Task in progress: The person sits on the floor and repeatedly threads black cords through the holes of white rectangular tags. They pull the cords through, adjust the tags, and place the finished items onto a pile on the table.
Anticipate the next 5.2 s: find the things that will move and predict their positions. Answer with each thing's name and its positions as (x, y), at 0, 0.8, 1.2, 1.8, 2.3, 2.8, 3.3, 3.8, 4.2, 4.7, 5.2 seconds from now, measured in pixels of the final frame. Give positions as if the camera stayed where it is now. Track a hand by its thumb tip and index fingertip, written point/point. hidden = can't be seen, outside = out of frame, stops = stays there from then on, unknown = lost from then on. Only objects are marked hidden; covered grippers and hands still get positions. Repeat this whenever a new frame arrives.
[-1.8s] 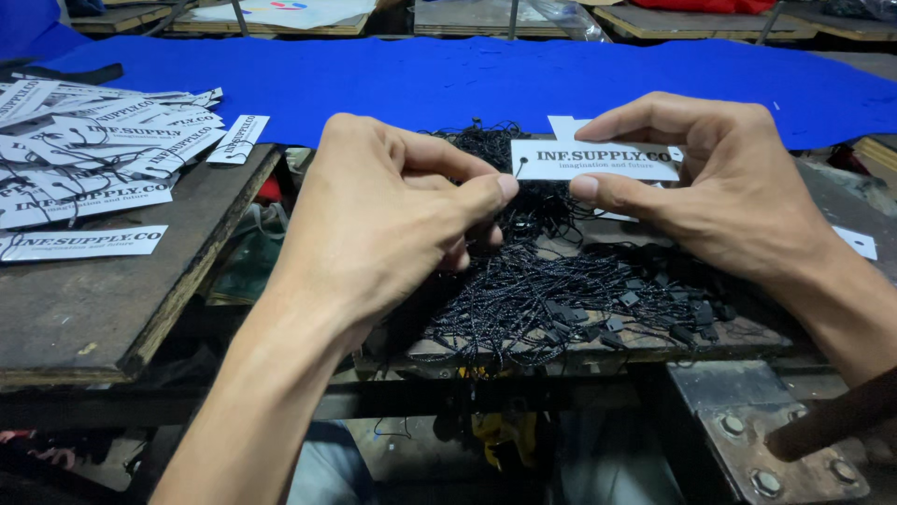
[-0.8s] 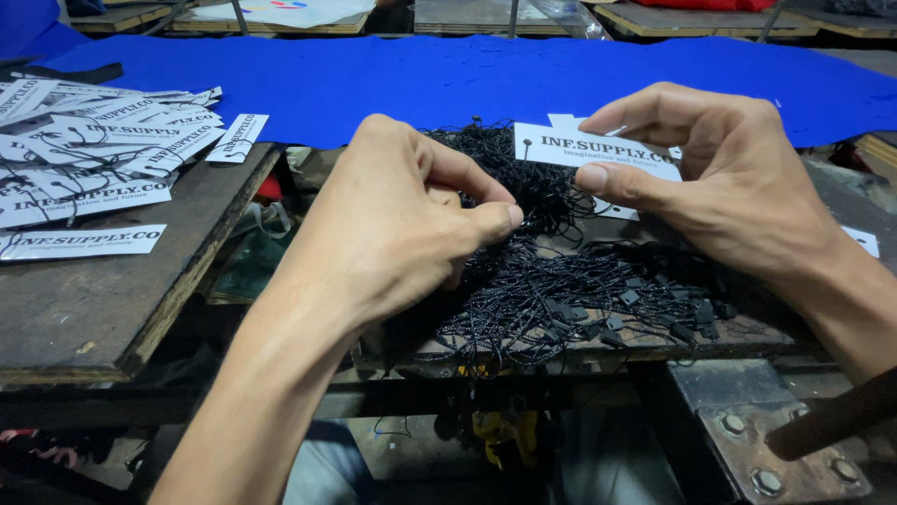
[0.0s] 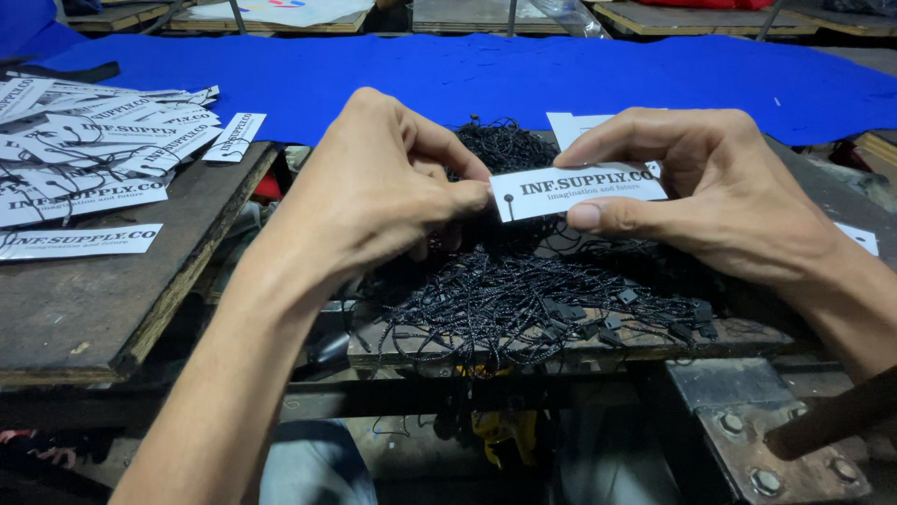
white printed tag: (577, 189) (581, 211) (587, 196) (595, 170) (593, 152) (590, 166) (604, 215) (602, 219) (599, 196) (597, 185) (620, 178)
black cord: (507, 210) (507, 233) (514, 211) (526, 175) (530, 165) (527, 173) (520, 228) (516, 239) (521, 216) (527, 183) (545, 169)
left hand: (493, 198)/(491, 208) (454, 188)/(492, 206) (491, 189)/(516, 209) (520, 196)/(523, 227) (528, 216)/(530, 226) (530, 204)/(526, 187) (518, 198)/(515, 183) (498, 190)/(515, 199) (523, 188)/(520, 211) (546, 231)/(535, 232) (563, 252)/(521, 203)
right hand: (572, 222)/(557, 174) (570, 250)/(564, 188) (565, 233)/(570, 176) (569, 208)/(584, 153) (571, 186)/(582, 140) (580, 201)/(564, 160) (596, 249)/(570, 187) (579, 263)/(564, 186) (574, 236)/(570, 165) (567, 222)/(584, 166) (590, 221)/(601, 160)

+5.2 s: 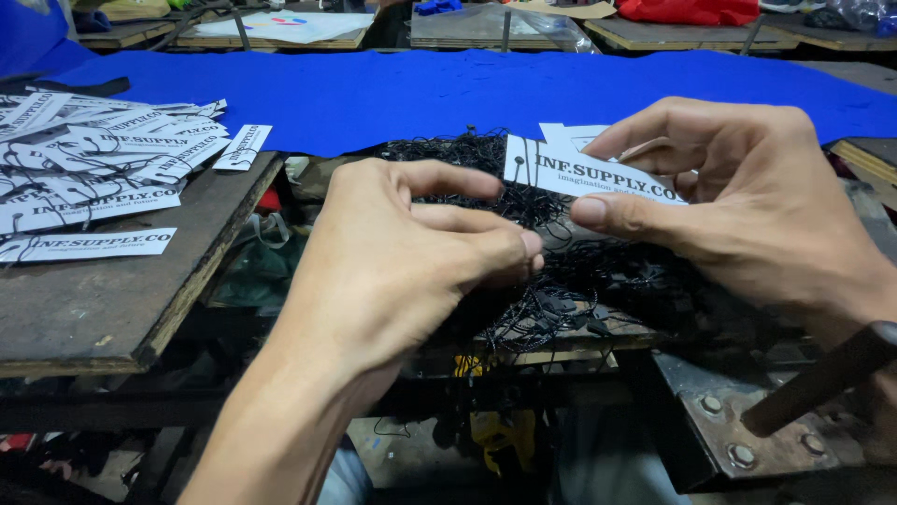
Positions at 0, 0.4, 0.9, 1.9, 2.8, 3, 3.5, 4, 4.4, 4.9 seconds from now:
white printed tag: (593, 173) (581, 208) (543, 216) (145, 145) (118, 159) stops
black cord: (531, 168) (516, 225) (491, 236) hidden hidden hidden hidden hidden hidden hidden
black cord: hidden hidden hidden hidden hidden hidden (498, 222) (525, 222) (558, 210) (562, 208)
left hand: (547, 239)/(512, 199) (524, 194)/(498, 153) (492, 208)/(484, 175) (80, 165)/(101, 161) (321, 189)/(343, 176) (409, 201)/(422, 188) (466, 218)/(479, 203) (468, 212)/(485, 207) (554, 217)/(564, 198) (534, 202)/(553, 199)
right hand: (573, 216)/(583, 162) (569, 254)/(558, 187) (548, 258)/(540, 192) (554, 196)/(559, 167) (580, 221)/(573, 214) (548, 208)/(544, 216) (518, 223)/(513, 220) (552, 219)/(560, 221) (568, 221)/(576, 220) (576, 210)/(579, 205)

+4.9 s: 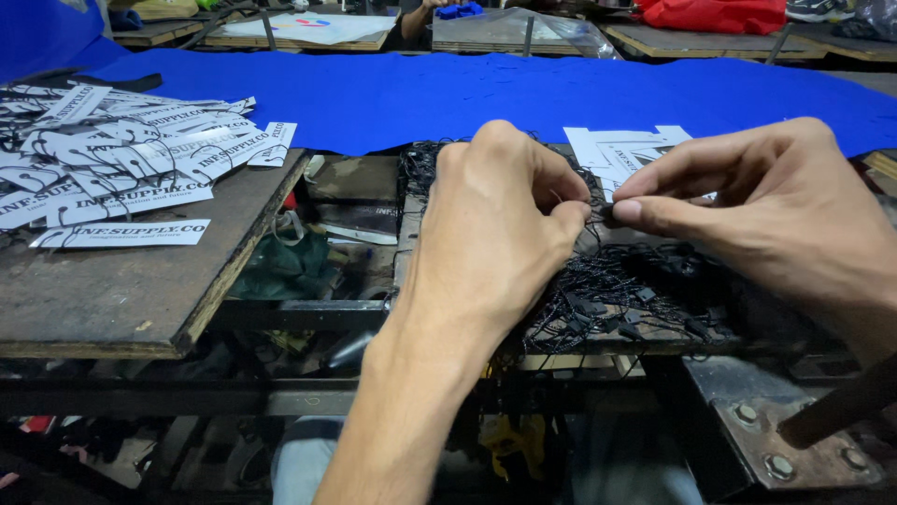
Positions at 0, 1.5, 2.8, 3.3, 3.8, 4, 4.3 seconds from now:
black cord: (600, 210) (628, 208) (576, 216) (442, 176) (405, 171) stops
left hand: (573, 203)/(592, 201) (583, 225)/(595, 223) (571, 216)/(592, 218) (445, 136)/(448, 148) (400, 141)/(404, 153) stops
right hand: (612, 214)/(615, 209) (666, 188)/(653, 189) (565, 200)/(544, 201) (537, 233)/(530, 219) (563, 192)/(568, 198) (572, 195)/(543, 176) (546, 223)/(549, 226)

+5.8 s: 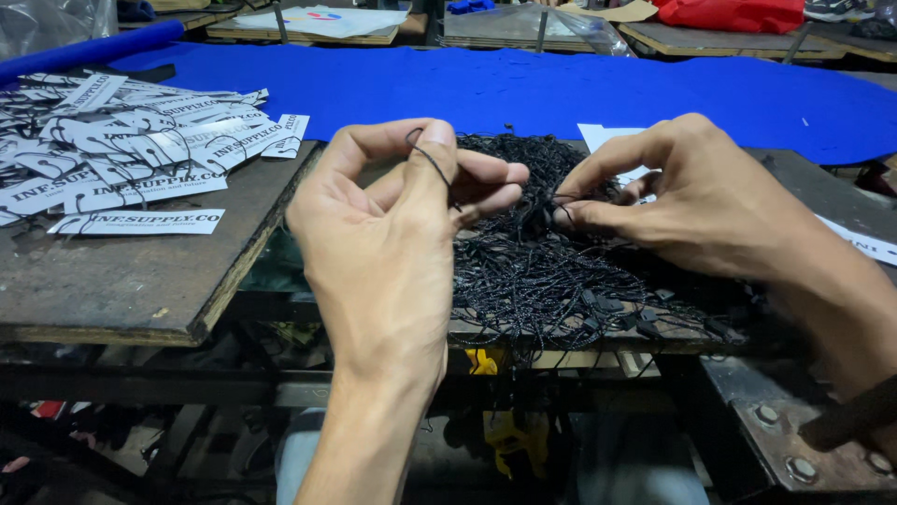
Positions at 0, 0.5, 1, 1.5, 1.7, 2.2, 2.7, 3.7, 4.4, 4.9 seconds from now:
black cord: (436, 164) (513, 168) (598, 192) (592, 195) (592, 197) (622, 216) (651, 231) (630, 221) stops
white printed tag: hidden hidden hidden hidden hidden hidden hidden (717, 185) (694, 186) (676, 181)
left hand: (443, 123)/(443, 136) (522, 149)/(526, 161) (572, 178)/(596, 206) (558, 186)/(582, 193) (553, 199)/(562, 202) (633, 211)/(610, 177) (648, 224)/(687, 221) (607, 201)/(626, 209) (605, 205)/(624, 218) (608, 206)/(623, 216)
right hand: (560, 219)/(554, 216) (611, 227)/(579, 195) (589, 232)/(578, 235) (630, 210)/(612, 209) (637, 209)/(619, 196) (644, 213)/(631, 215) (647, 217)/(650, 239) (692, 192)/(701, 187) (682, 198)/(700, 169) (684, 200)/(687, 163)

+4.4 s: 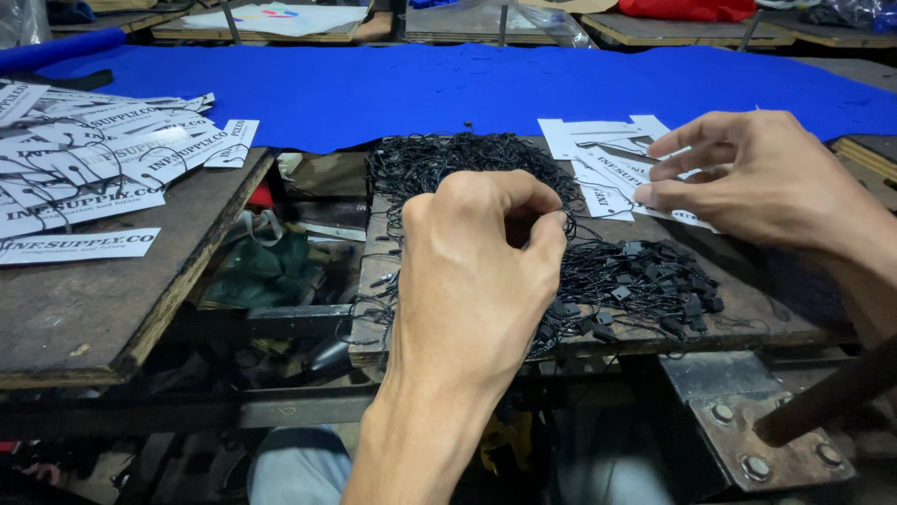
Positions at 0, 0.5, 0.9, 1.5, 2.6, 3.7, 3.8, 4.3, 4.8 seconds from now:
black cord: (570, 226) (570, 226) (568, 217) (515, 186) (509, 179) hidden hidden (496, 154) (507, 145)
white printed tag: (645, 182) (626, 178) (634, 151) (587, 175) (584, 169) (575, 191) (574, 191) (586, 179) (586, 181)
left hand: (545, 212)/(567, 223) (548, 213)/(566, 222) (555, 179)/(578, 179) (508, 169)/(525, 184) (501, 161)/(516, 186) (524, 159)/(522, 209) (509, 159)/(524, 208) (476, 119)/(502, 127) (495, 95)/(524, 100)
right hand: (633, 195)/(650, 164) (635, 197)/(637, 159) (646, 174)/(640, 147) (610, 196)/(600, 186) (608, 206)/(585, 170) (601, 234)/(583, 176) (602, 231)/(593, 175) (606, 216)/(606, 171) (606, 218)/(604, 174)

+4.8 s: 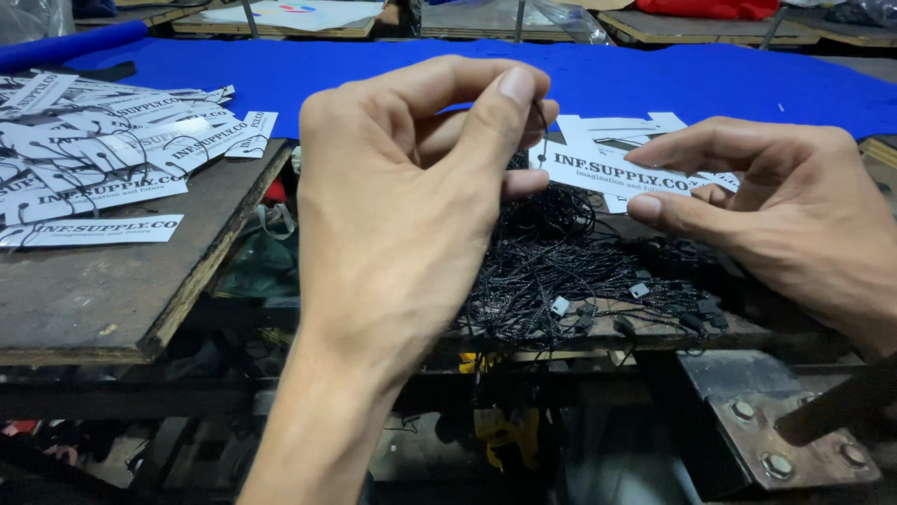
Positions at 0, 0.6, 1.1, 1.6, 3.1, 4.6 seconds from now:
black cord: (542, 129) (512, 144) (528, 157) (543, 157) (515, 245) (519, 177)
white printed tag: (611, 173) (607, 174) (611, 139) (616, 125) (579, 223) (582, 160)
left hand: (535, 77)/(560, 84) (491, 97)/(518, 105) (500, 101)/(507, 116) (526, 146)/(535, 159) (506, 207)/(509, 200) (522, 220)/(524, 246)
right hand: (631, 210)/(629, 166) (623, 212)/(621, 166) (629, 181)/(630, 128) (630, 169)/(637, 113) (619, 246)/(591, 211) (595, 195)/(614, 145)

